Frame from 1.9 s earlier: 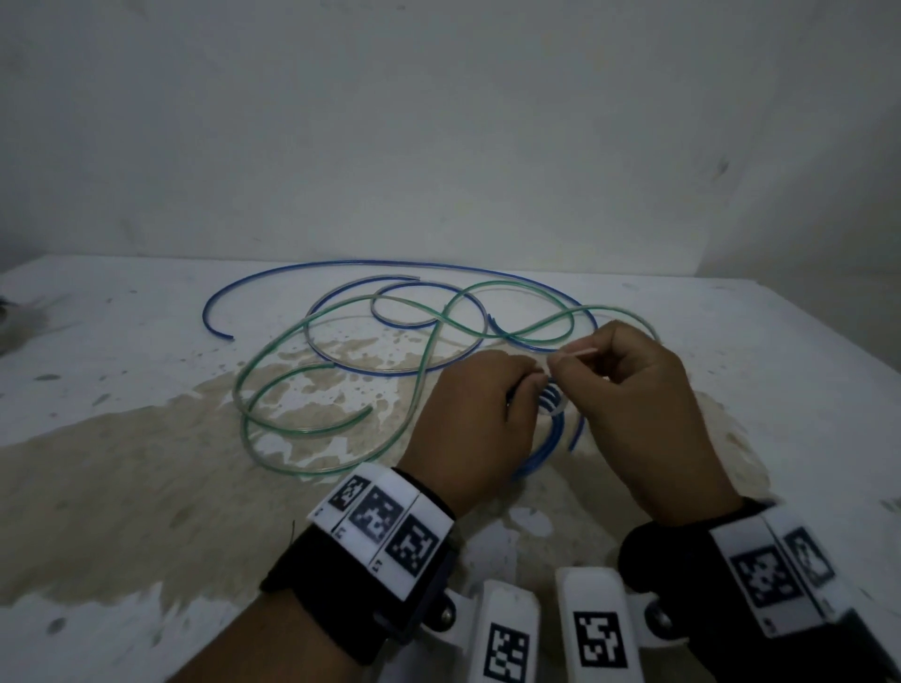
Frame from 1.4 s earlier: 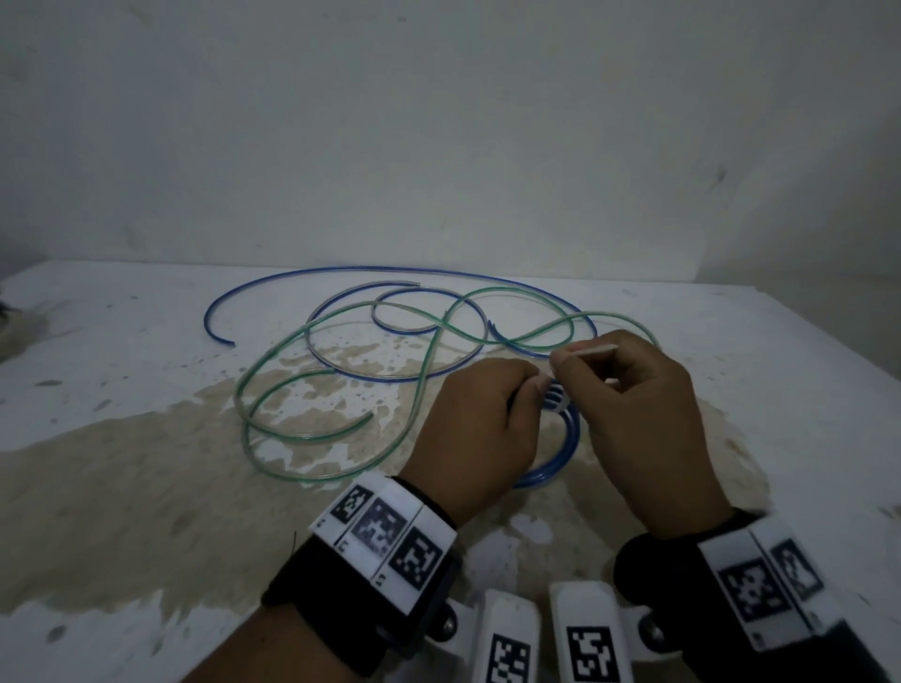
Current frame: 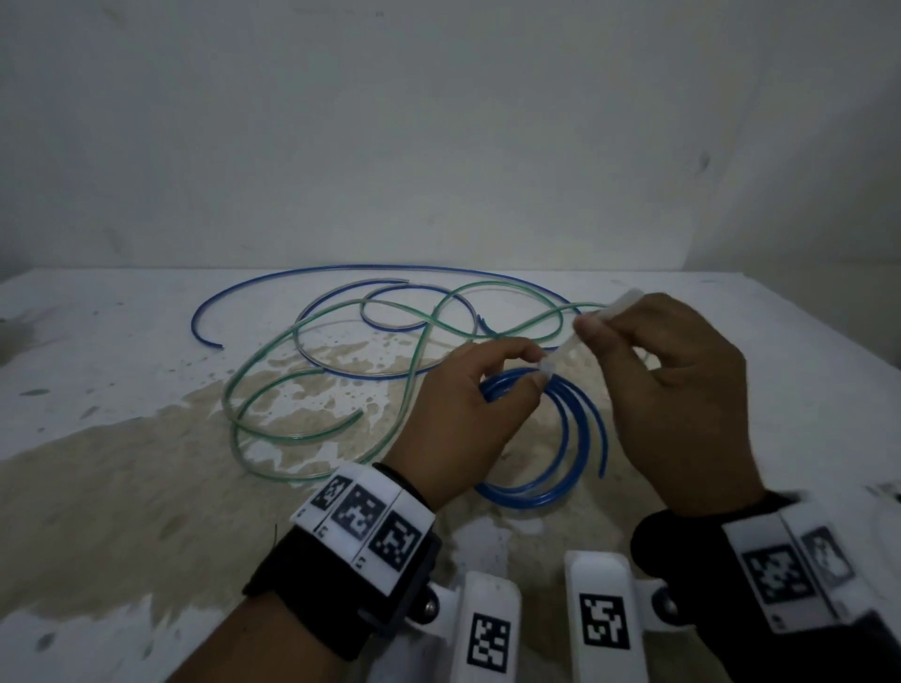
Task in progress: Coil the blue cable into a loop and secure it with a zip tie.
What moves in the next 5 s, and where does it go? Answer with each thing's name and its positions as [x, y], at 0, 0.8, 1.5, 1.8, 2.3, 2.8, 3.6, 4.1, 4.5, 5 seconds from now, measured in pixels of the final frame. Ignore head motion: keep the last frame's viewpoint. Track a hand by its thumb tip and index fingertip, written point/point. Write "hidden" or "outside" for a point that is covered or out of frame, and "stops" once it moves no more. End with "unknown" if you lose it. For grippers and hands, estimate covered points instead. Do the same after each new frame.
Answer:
coiled blue cable: [532, 438] [526, 416] [541, 423] [542, 443] [539, 450] [496, 398] outside outside outside outside
white zip tie: [580, 335] [575, 327] [590, 324] [575, 328] [549, 361] [480, 305] outside outside outside outside
left hand: [542, 370]/[546, 361] [497, 349]/[503, 369] [513, 358]/[520, 376] [510, 376]/[515, 400] [535, 366]/[544, 369] [458, 332]/[472, 341] outside outside outside outside
right hand: [588, 318]/[581, 340] [560, 341]/[551, 356] [565, 335]/[553, 346] [551, 349]/[549, 372] [547, 356]/[534, 364] [528, 328]/[501, 345] outside [20, 442]/[10, 471] [49, 439]/[31, 468] [45, 446]/[31, 471]

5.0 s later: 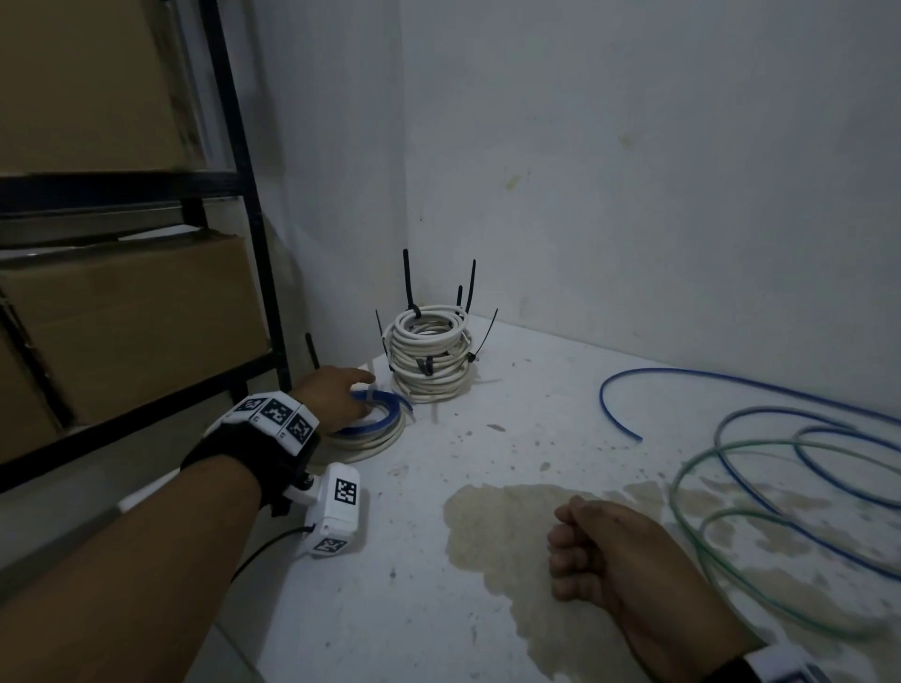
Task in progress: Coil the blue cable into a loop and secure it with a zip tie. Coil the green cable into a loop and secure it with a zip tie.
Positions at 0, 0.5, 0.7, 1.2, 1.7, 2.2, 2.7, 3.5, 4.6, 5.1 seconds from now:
coiled blue cable: [372, 414] [373, 417] [375, 417] [404, 427] stops
white zip tie: [370, 387] [371, 385] [372, 385] [388, 383] [411, 381] stops
green cable: [819, 446] [819, 446] [819, 446] [819, 446] [819, 446] [854, 495] outside outside outside outside
left hand: [367, 404]/[371, 377] [351, 416]/[369, 383] [354, 416]/[371, 384] [348, 385]/[344, 365] [729, 430]/[740, 444] outside outside [837, 349]/[820, 293] outside outside
right hand: [561, 504]/[552, 523] [561, 505]/[552, 525] [563, 505]/[551, 524] [576, 484]/[564, 505] outside outside outside outside outside outside

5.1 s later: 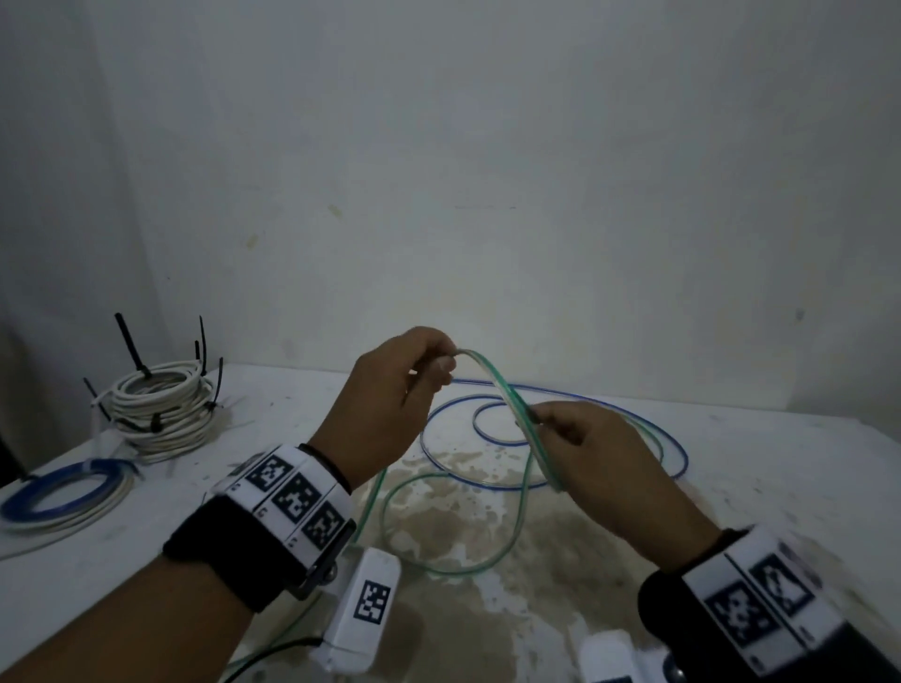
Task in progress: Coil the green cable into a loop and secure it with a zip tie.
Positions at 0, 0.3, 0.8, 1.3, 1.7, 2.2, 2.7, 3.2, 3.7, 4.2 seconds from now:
green cable: [500, 383] [525, 432] [529, 480] [503, 495] [528, 488] [508, 491] [500, 487] [611, 353] [583, 354] [563, 428]
left hand: [442, 350]/[454, 354] [452, 388]/[497, 364] [505, 413]/[523, 413] [502, 427]/[517, 426] [496, 436]/[525, 432] [504, 432]/[514, 433] [500, 422]/[514, 433] [479, 447]/[513, 442] [507, 444]/[547, 441] [552, 463]/[570, 459]
right hand: [528, 419]/[515, 435] [531, 402]/[518, 436] [518, 447]/[508, 446] [508, 461]/[495, 472] [510, 442]/[493, 450] [519, 445]/[488, 456] [529, 445]/[496, 454] [698, 291]/[686, 285] [668, 297]/[644, 292] [625, 387]/[623, 363]

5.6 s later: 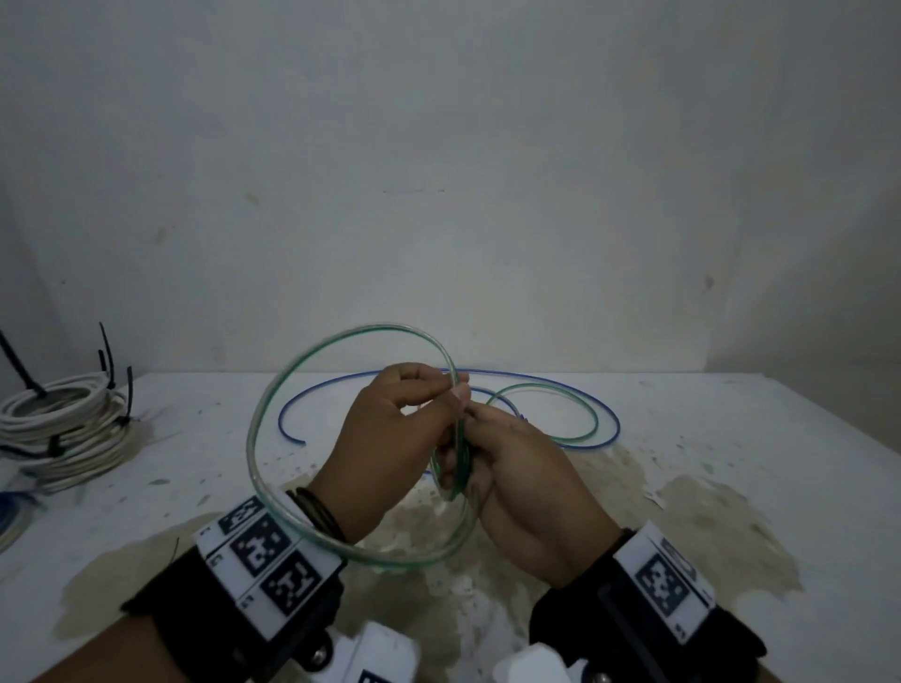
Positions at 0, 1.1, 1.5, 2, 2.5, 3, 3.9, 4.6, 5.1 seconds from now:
green cable: [429, 444] [544, 391] [517, 422] [494, 414] [475, 396] [358, 351] [453, 427] [401, 404] [409, 421]
left hand: [459, 384]/[464, 397] [324, 405]/[326, 407] [492, 367]/[489, 323] [469, 374]/[476, 399] [440, 330]/[462, 360] [312, 302]/[333, 319] [435, 430]/[437, 457] [434, 412]/[445, 430] [423, 412]/[450, 406]
right hand: [457, 419]/[423, 416] [571, 358]/[573, 375] [510, 382]/[527, 416] [498, 353]/[491, 374] [479, 343]/[477, 328] [447, 493]/[452, 506] [467, 339]/[442, 348] [464, 360]/[450, 401] [429, 415]/[411, 426]

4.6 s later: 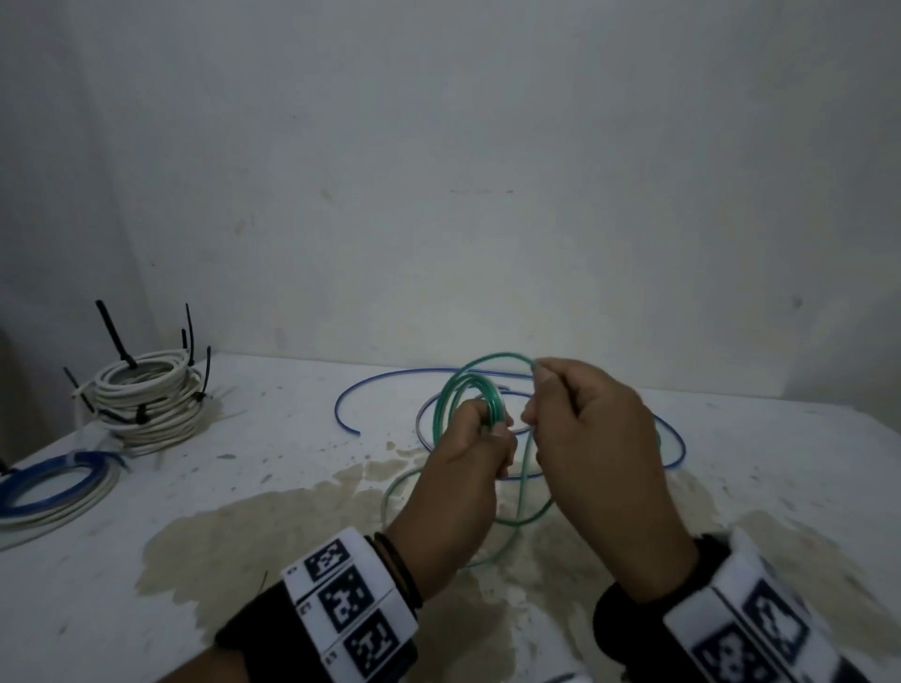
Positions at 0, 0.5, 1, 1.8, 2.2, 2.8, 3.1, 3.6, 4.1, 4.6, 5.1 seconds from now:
green cable: [476, 406] [481, 423] [528, 421] [555, 465] [547, 479] [764, 633] outside [775, 655] [745, 635] [696, 579] [631, 521]
black zip tie: hidden hidden hidden hidden hidden hidden hidden hidden outside outside [640, 517]
left hand: [508, 416]/[518, 436] [495, 416]/[522, 411] [509, 413]/[530, 428] [501, 395]/[524, 443] [504, 402]/[524, 446] [751, 529]/[777, 546] [829, 589]/[873, 609] [748, 566]/[780, 580] [714, 556]/[742, 562] [652, 518]/[678, 509] [599, 464]/[617, 481]
right hand: [545, 366]/[529, 407] [504, 419]/[483, 429] [548, 411]/[525, 388] [613, 403]/[580, 432] [580, 422]/[550, 418] [761, 510]/[779, 564] [823, 547]/[850, 596] outside outside outside [661, 487]/[668, 526]

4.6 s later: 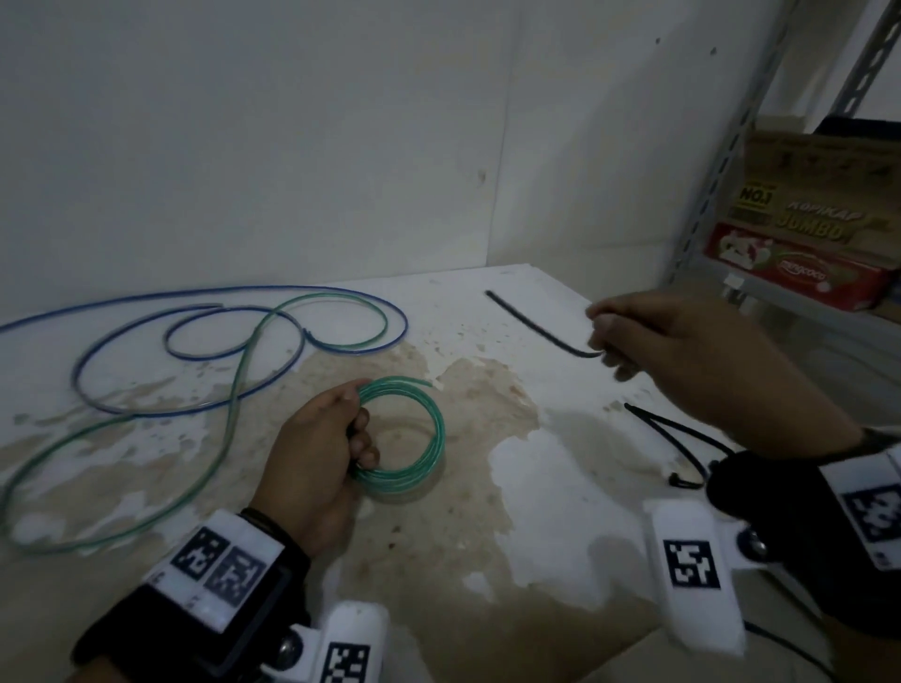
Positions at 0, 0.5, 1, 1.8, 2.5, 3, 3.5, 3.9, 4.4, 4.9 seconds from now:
green cable: [394, 434] [327, 405] [312, 404] [301, 432] [304, 433] [317, 432] [325, 435] [328, 436] [325, 429] [330, 426]
black zip tie: [543, 331] [327, 398] [247, 338] [320, 380] [331, 384] [334, 379] [338, 370] [341, 360] [342, 353] [348, 344]
left hand: [351, 395]/[374, 379] [285, 358]/[308, 371] [295, 354]/[304, 367] [298, 362]/[310, 346] [310, 368]/[330, 367] [320, 364]/[332, 383] [322, 372]/[340, 383] [321, 356]/[341, 351] [336, 374]/[336, 358] [334, 374]/[338, 363]
right hand: [597, 314]/[578, 327] [341, 363]/[355, 397] [313, 348]/[293, 350] [326, 345]/[322, 325] [333, 351]/[319, 344] [326, 348]/[329, 355] [328, 354]/[334, 372] [331, 351]/[319, 358] [327, 353]/[323, 368] [335, 361]/[327, 363]

